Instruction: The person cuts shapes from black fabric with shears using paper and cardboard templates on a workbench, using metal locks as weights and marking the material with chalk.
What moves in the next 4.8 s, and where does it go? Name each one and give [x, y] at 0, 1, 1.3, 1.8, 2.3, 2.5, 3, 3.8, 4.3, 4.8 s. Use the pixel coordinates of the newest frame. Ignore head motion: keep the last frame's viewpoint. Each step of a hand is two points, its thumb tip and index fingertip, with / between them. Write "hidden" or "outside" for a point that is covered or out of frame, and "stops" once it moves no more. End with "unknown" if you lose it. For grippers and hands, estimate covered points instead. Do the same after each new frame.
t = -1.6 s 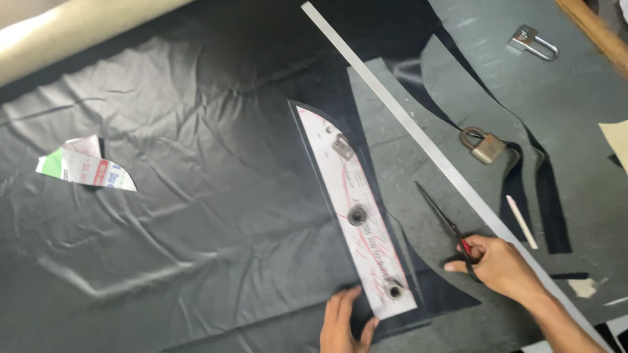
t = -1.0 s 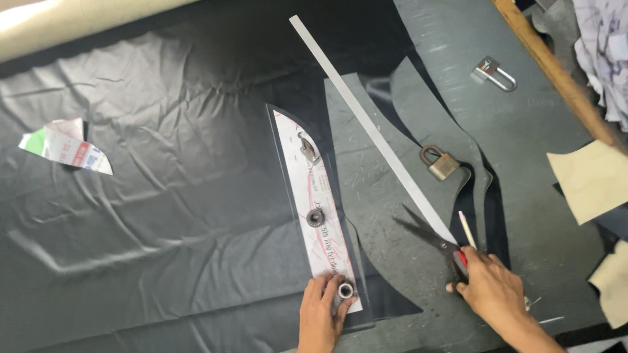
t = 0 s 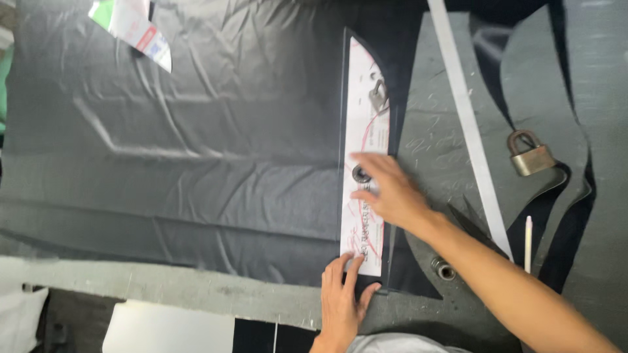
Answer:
dark steel socket: [361, 174] [429, 145] stops
rusty long-shackle padlock: [379, 96] [401, 93] [445, 106] [448, 104] [440, 117] stops
large pointed paper template: [354, 142] [354, 142] [354, 142] [354, 142] [355, 139] [348, 148] [322, 134] [343, 137] [443, 190] [509, 187]
curved printed paper template: [371, 216] [371, 216] [371, 216] [371, 216] [379, 187] [374, 185] [370, 181] [379, 206] [567, 166] [574, 185]
left hand: [376, 284]/[359, 255] [376, 228]/[376, 170] [370, 218]/[376, 163] [364, 194]/[360, 152] [355, 177]/[353, 152] [346, 172]/[348, 161] [302, 138]/[300, 131] [328, 142]/[326, 131] [433, 197]/[435, 174] [543, 199]/[548, 151]
right hand: [358, 195]/[357, 159] [399, 101]/[403, 95] [443, 107]/[446, 86] [450, 105]/[464, 85] [386, 181]/[373, 156] [381, 186]/[371, 165] [375, 187]/[364, 176] [381, 200]/[369, 191] [545, 144]/[538, 121] [570, 210]/[558, 197]

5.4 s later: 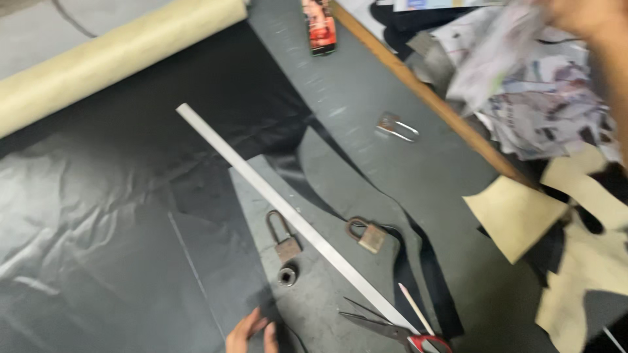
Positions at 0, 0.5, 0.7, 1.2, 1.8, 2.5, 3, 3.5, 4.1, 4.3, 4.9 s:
white chalk pencil: [416, 309] [416, 309] [416, 309] [416, 309] [391, 324] outside outside outside outside outside outside
left hand: [267, 317]/[249, 307] outside outside outside outside outside outside outside stops
right hand: [496, 36]/[493, 29] [481, 107]/[477, 101] [452, 125]/[448, 119] [457, 246]/[450, 237] [392, 311]/[395, 294] outside outside outside outside outside outside

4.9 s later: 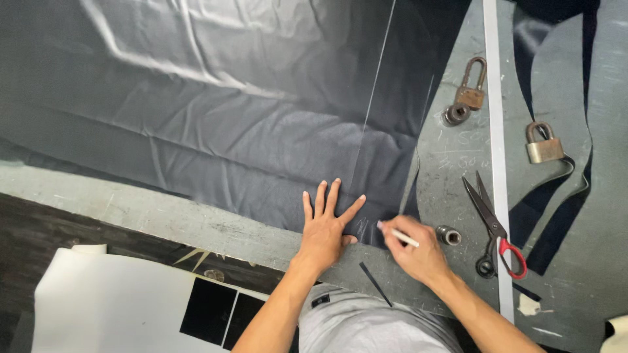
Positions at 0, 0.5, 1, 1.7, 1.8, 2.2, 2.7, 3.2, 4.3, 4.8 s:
white chalk pencil: [399, 235] [387, 219] [400, 201] [415, 193] [417, 172] [351, 191] [349, 199] [347, 206] [346, 202] [346, 201]
blade-shaped black fabric piece with cream backing: [391, 126] [391, 126] [391, 126] [364, 127] [351, 145] [317, 117] [318, 135] [319, 130] [329, 122] [328, 123]
left hand: [355, 243]/[364, 197] [354, 245]/[363, 194] [356, 247]/[364, 193] [340, 210]/[351, 194] [330, 218]/[336, 198] outside [311, 140]/[327, 90] [308, 139]/[327, 85] stops
right hand: [386, 234]/[384, 228] [376, 212]/[375, 205] [389, 201]/[392, 198] [377, 226]/[392, 175] [371, 213]/[383, 172] [319, 192]/[330, 180] [321, 194]/[340, 181] [321, 202]/[338, 187] [322, 200]/[338, 181] [323, 199]/[338, 179]

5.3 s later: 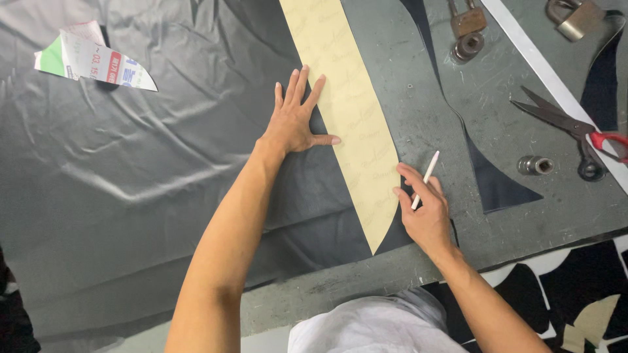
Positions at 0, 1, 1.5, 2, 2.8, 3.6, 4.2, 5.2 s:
rusty long-shackle padlock: [466, 16] [466, 16] [466, 16] [466, 16] outside [366, 96] stops
wide brass padlock: [576, 17] [576, 17] [576, 17] [576, 17] [576, 17] [576, 17] [579, 1] outside
white chalk pencil: [425, 180] [426, 171] [429, 173] [428, 170] outside outside outside outside
left hand: [338, 148]/[321, 76] [337, 145]/[315, 72] [339, 146]/[314, 74] [338, 147]/[313, 70] [340, 144]/[314, 67] stops
right hand: [396, 192]/[401, 166] [396, 186]/[400, 159] [399, 187]/[403, 162] [399, 185]/[401, 159] [440, 6]/outside [396, 26]/[414, 3] [560, 6]/[587, 26] outside

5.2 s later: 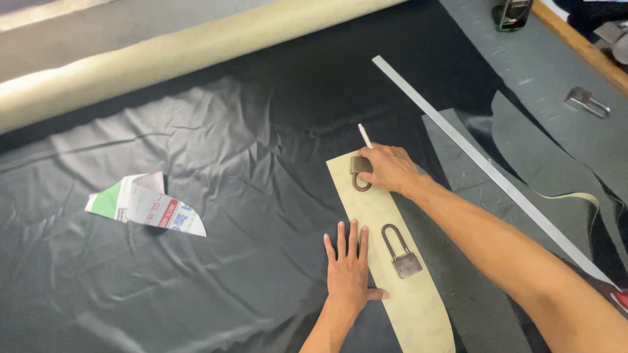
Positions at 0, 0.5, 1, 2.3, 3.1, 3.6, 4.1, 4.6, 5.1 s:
red and black handled shears: [606, 289] [606, 289] [606, 289] [611, 307] outside outside outside outside outside
dark steel socket: hidden [413, 292] [428, 345] outside [445, 351] hidden hidden hidden hidden
wide brass padlock: [361, 172] [385, 213] stops
white chalk pencil: [366, 138] [422, 290] [503, 250] [526, 296] stops
left hand: [386, 300]/[362, 226] [384, 298]/[363, 225] [404, 329]/[393, 293] outside/[442, 349] outside outside outside outside outside
right hand: [362, 175]/[361, 154] [400, 306]/[402, 294] [488, 270]/[475, 239] outside outside outside outside outside outside

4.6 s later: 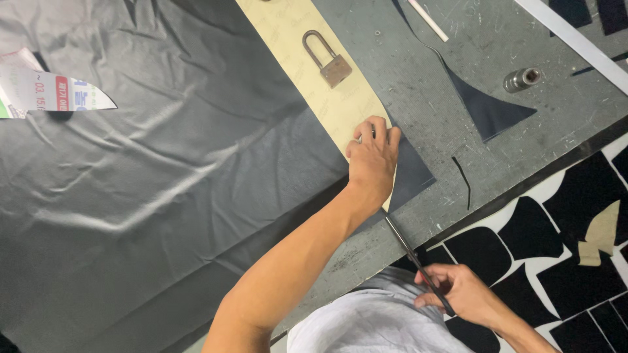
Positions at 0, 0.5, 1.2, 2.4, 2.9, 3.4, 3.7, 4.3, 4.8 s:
red and black handled shears: [413, 257] [408, 249] [406, 251] [399, 237] [399, 237] [415, 275] [417, 278] [388, 270] [388, 274]
left hand: [373, 175]/[380, 134] [376, 173]/[380, 134] [384, 174]/[377, 136] [398, 167]/[379, 137] [396, 169]/[381, 141] [391, 167]/[385, 137] [385, 171]/[384, 134] [382, 177]/[381, 138] [382, 181]/[382, 139]
right hand: [415, 304]/[419, 287] [409, 294]/[414, 279] [399, 282]/[405, 271] [382, 247]/[391, 245] [389, 233]/[392, 238] [423, 324]/[419, 306] [411, 319]/[410, 308] [363, 306]/[369, 298] [362, 306]/[370, 301]

